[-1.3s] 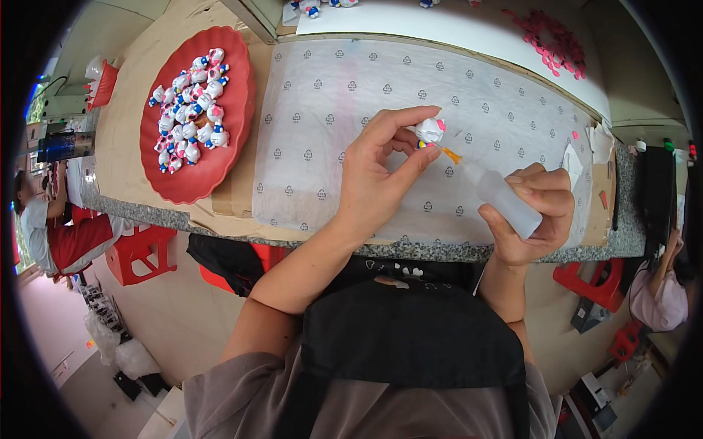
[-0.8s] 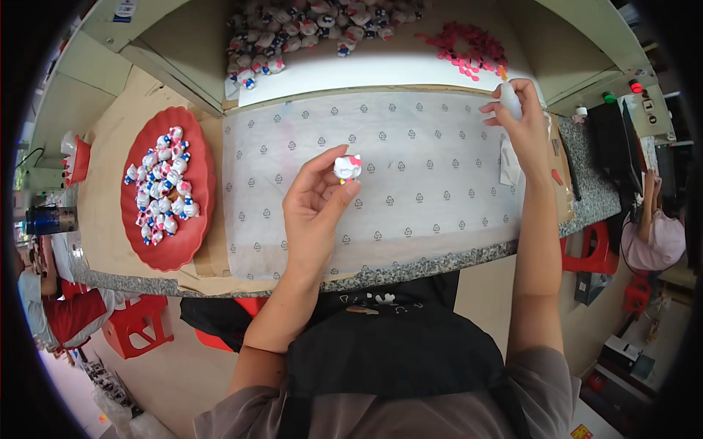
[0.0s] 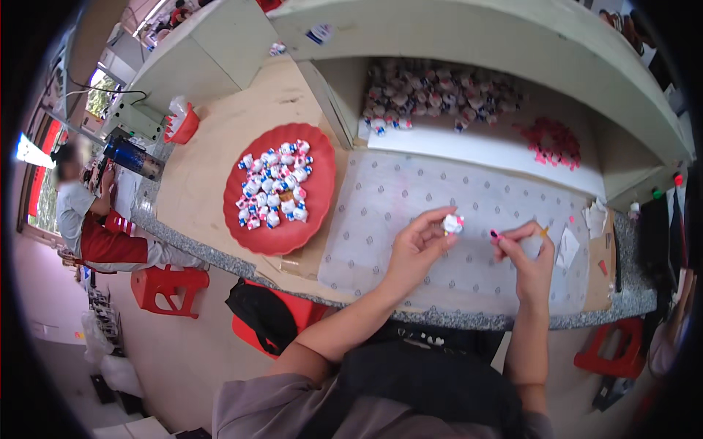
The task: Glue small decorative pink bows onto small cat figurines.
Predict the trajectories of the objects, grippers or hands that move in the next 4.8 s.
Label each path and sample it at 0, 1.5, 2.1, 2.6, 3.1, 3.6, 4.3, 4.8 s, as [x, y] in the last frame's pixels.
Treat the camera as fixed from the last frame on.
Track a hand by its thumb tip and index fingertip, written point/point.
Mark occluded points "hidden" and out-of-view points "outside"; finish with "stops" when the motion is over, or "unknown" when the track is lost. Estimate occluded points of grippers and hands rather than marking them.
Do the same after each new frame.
translucent glue bottle with orange nozzle: [531, 246] [502, 263] [501, 263] [495, 248] [499, 259] [491, 245] [496, 237] [522, 248]
small white cat figurine: [453, 224] [470, 260] [470, 253] [462, 239] [470, 248] [465, 234] [467, 236] [355, 188]
small pink bow: [494, 234] [476, 262] [475, 256] [467, 242] [476, 250] [470, 236] hidden hidden
left hand: [454, 240]/[452, 208] [460, 267]/[469, 251] [461, 262]/[470, 241] [457, 251]/[462, 230] [463, 255]/[470, 239] [459, 241]/[464, 226] [465, 243]/[469, 231] [357, 195]/[355, 179]
right hand: [503, 239]/[508, 239] [468, 270]/[477, 253] [471, 264]/[476, 251] [466, 254]/[469, 238] [468, 261]/[475, 246] [466, 243]/[468, 229] [468, 245]/[474, 235] [495, 245]/[496, 225]

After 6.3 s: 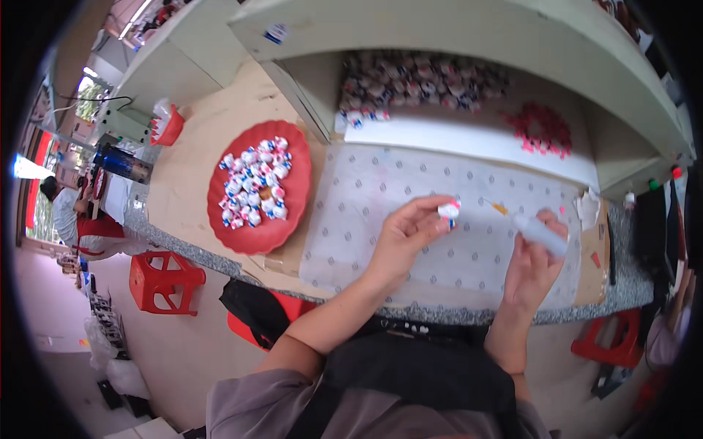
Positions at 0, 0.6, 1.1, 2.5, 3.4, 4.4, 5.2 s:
translucent glue bottle with orange nozzle: [537, 232] [495, 263] [493, 263] [490, 266] [536, 150] [514, 237] [493, 241]
small white cat figurine: [449, 213] [441, 214] [442, 213] [443, 218] [441, 214] [445, 212] [452, 231]
small pink bow: hidden hidden hidden hidden hidden [474, 224] [459, 234]
left hand: [446, 224]/[448, 200] [441, 231]/[436, 197] [442, 230]/[438, 197] [442, 235]/[445, 205] [440, 230]/[439, 199] [446, 228]/[443, 196] [450, 242]/[455, 219]
right hand: [534, 241]/[551, 220] [467, 276]/[505, 256] [464, 272]/[502, 256] [463, 275]/[496, 257] [532, 152]/[541, 145] [483, 229]/[488, 224] [461, 240]/[470, 235]

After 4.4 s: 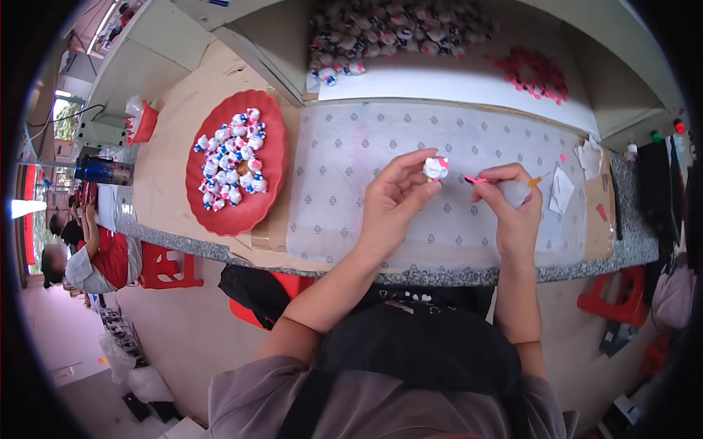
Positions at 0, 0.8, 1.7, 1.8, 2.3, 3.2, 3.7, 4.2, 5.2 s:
translucent glue bottle with orange nozzle: [515, 192] [493, 199] [497, 206] [495, 206] [496, 207] [495, 207] [500, 213] [497, 198] [511, 206]
small white cat figurine: [435, 169] [445, 189] [457, 196] [459, 196] [461, 199] [453, 192] [461, 204] [456, 189] hidden
small pink bow: [469, 180] [454, 192] [464, 200] [465, 200] [467, 200] [457, 194] [467, 205] [463, 192] hidden
left hand: [438, 187]/[432, 152] [445, 203]/[448, 176] [442, 208]/[450, 190] [446, 207]/[454, 187] [452, 210]/[460, 186] [446, 199]/[450, 179] [452, 209]/[459, 193] [452, 202]/[457, 175] [463, 66]/[467, 58]
right hand: [480, 185]/[485, 180] [456, 199]/[465, 193] [451, 214]/[455, 192] [457, 212]/[460, 192] [461, 210]/[465, 191] [455, 207]/[461, 188] [463, 216]/[469, 200] [462, 202]/[465, 180] [475, 206]/[480, 180]

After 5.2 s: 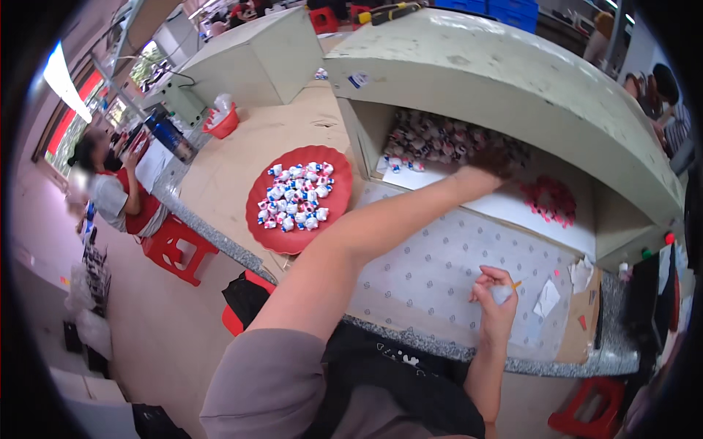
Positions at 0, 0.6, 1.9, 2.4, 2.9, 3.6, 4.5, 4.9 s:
translucent glue bottle with orange nozzle: [501, 293] [495, 276] [480, 296] [482, 298] [482, 297] [475, 298] [529, 188] [528, 195]
small white cat figurine: hidden [452, 224] [444, 256] [444, 257] [447, 260] [446, 262] [439, 245] [435, 242]
left hand: [495, 179]/[500, 173] [458, 233]/[462, 221] [443, 268]/[445, 244] [442, 268]/[445, 245] [444, 271]/[448, 248] [444, 276]/[450, 250] [438, 258]/[440, 235] [436, 256]/[438, 233]
right hand: [473, 287]/[482, 269] [489, 284]/[498, 259] [457, 300]/[490, 290] [459, 300]/[489, 291] [459, 300]/[489, 290] [453, 301]/[483, 290] [529, 198]/[527, 179] [520, 197]/[524, 187]

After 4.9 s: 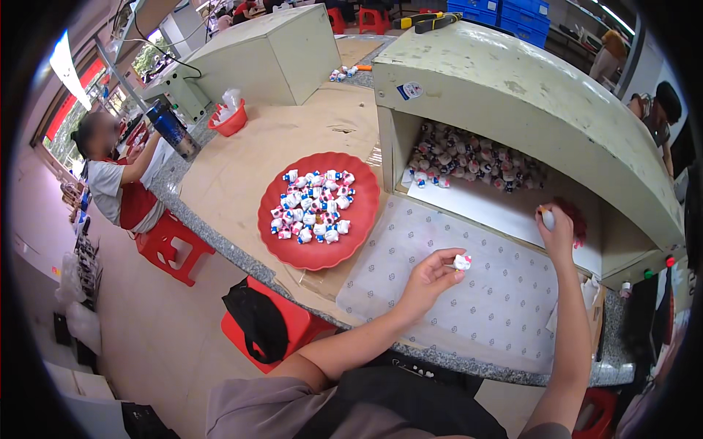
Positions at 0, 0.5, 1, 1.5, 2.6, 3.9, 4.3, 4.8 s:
translucent glue bottle with orange nozzle: [547, 218] [530, 303] [505, 308] [508, 304] [507, 310] [509, 317] [507, 311] [506, 311]
small white cat figurine: [462, 262] [467, 272] [471, 290] [472, 290] [478, 300] [476, 310] [474, 301] [471, 295]
small pink bow: hidden [500, 289] [474, 295] [479, 294] [485, 301] [483, 310] [480, 304] [477, 299]
left hand: [463, 277]/[465, 253] [469, 284]/[471, 260] [470, 300]/[481, 278] [473, 295]/[481, 280] [474, 304]/[483, 290] [473, 317]/[479, 303] [475, 303]/[477, 292] [471, 301]/[476, 283]
right hand: [540, 220]/[544, 210] [503, 296]/[509, 296] [483, 301]/[487, 299] [482, 299]/[496, 291] [480, 308]/[487, 292] [479, 316]/[487, 299] [478, 309]/[485, 298] [479, 310]/[485, 296]

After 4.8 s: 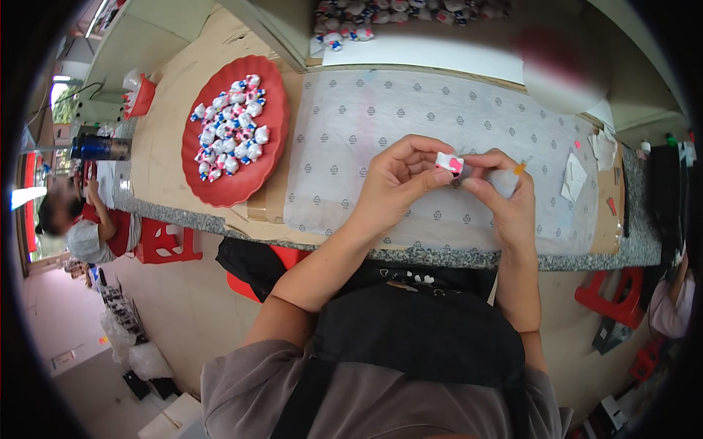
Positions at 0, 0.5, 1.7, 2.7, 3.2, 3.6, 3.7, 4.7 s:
translucent glue bottle with orange nozzle: [503, 182] [516, 176] [530, 192] [522, 198] [517, 200] [512, 202] [514, 201] [553, 67]
small white cat figurine: [448, 165] [271, 89] stops
small white cat figurine: hidden hidden [451, 138] [456, 143] [457, 145] [454, 146] [455, 145] [436, 128]
left hand: [447, 177]/[448, 148] [332, 52]/[325, 40] [455, 158]/[447, 116] [458, 161]/[456, 118] [460, 166]/[458, 123] [459, 168]/[461, 123] [457, 167]/[461, 123] [440, 147]/[432, 106]
right hand: [465, 185]/[467, 164] [480, 180]/[486, 145] [502, 200]/[545, 183] [491, 203]/[537, 190] unknown

